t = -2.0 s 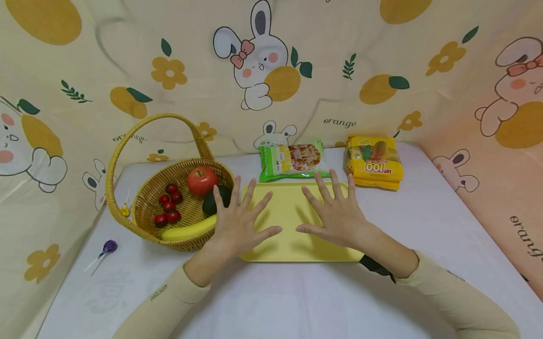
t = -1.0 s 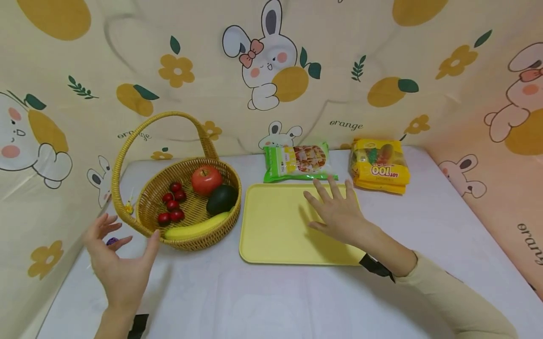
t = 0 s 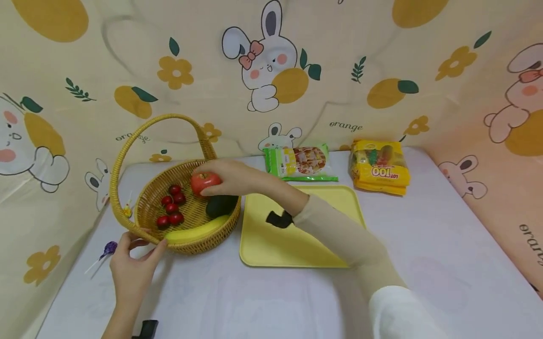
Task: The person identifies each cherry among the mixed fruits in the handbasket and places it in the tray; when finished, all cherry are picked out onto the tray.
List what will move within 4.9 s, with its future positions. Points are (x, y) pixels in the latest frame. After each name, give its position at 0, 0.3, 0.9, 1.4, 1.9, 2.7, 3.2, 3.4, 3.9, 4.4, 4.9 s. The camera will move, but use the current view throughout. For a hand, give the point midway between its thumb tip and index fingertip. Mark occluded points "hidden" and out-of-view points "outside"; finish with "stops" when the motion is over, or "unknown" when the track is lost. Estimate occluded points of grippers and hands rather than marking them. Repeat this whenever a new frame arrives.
red cherry: (176, 218) (176, 218) (176, 218) (176, 225) (186, 206) (203, 173) (255, 185) (255, 191) (253, 199) stops
right hand: (205, 185) (167, 193) (173, 214) (175, 223) (178, 225) (204, 180) (258, 187) (258, 191) (258, 198) (258, 191) (191, 178)

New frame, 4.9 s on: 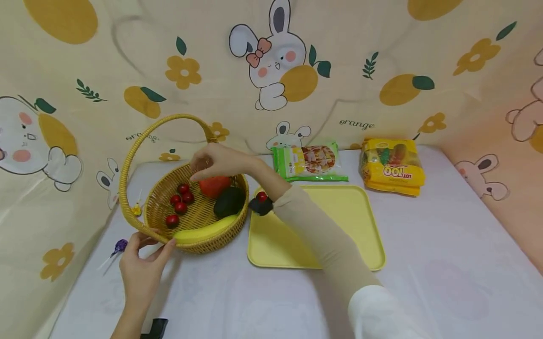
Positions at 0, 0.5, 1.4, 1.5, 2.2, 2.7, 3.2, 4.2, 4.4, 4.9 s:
red cherry: (172, 220) (172, 220) (172, 229) (172, 229) (168, 219) (193, 165) (275, 184) (283, 195) stops
right hand: (198, 178) (164, 206) (173, 222) (174, 224) (173, 223) (194, 173) (277, 182) (286, 196) (287, 195) (286, 188)

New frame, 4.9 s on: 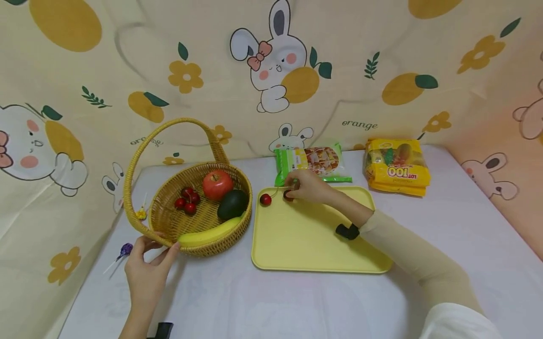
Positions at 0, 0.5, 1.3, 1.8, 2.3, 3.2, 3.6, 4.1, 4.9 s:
red cherry: (190, 208) (190, 208) hidden hidden (199, 227) (302, 186) (316, 194) stops
right hand: (289, 190) (214, 176) (177, 209) (193, 223) (200, 226) (302, 186) (318, 194) (319, 197) (306, 180)

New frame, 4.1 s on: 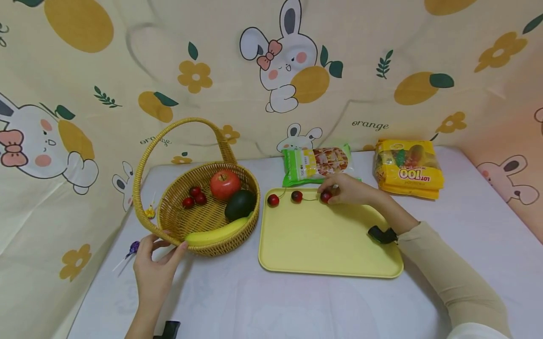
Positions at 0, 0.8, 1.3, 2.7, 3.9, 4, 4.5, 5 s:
red cherry: (194, 191) (194, 191) (194, 191) hidden (233, 187) (248, 194) (272, 205) (277, 219)
right hand: (328, 198) (315, 181) (212, 173) (194, 205) (231, 192) (245, 195) (275, 207) (278, 221)

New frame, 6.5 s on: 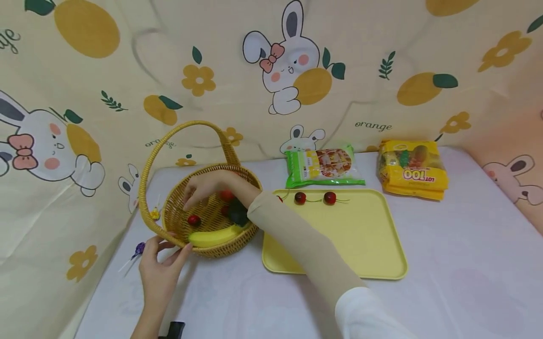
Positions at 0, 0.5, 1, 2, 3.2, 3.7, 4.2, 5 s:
red cherry: (226, 211) (226, 211) (224, 226) (216, 201) (304, 218) stops
right hand: (189, 209) (200, 221) (208, 225) (218, 213) (306, 222) (302, 215) (224, 191) (177, 207)

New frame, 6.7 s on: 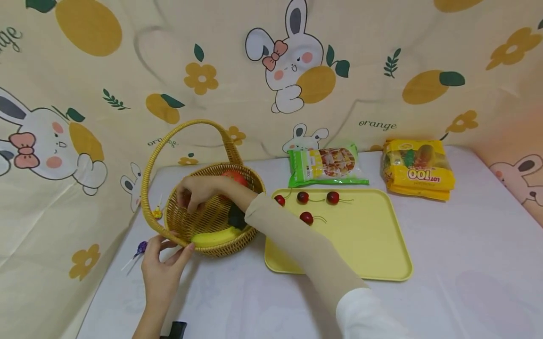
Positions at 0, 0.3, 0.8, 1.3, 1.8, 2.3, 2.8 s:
red cherry: (184, 199) (217, 179) (310, 207) (333, 207) (336, 214) (337, 215) (335, 219)
right hand: (192, 210) (219, 188) (308, 211) (332, 211) (335, 216) (337, 219) (334, 209)

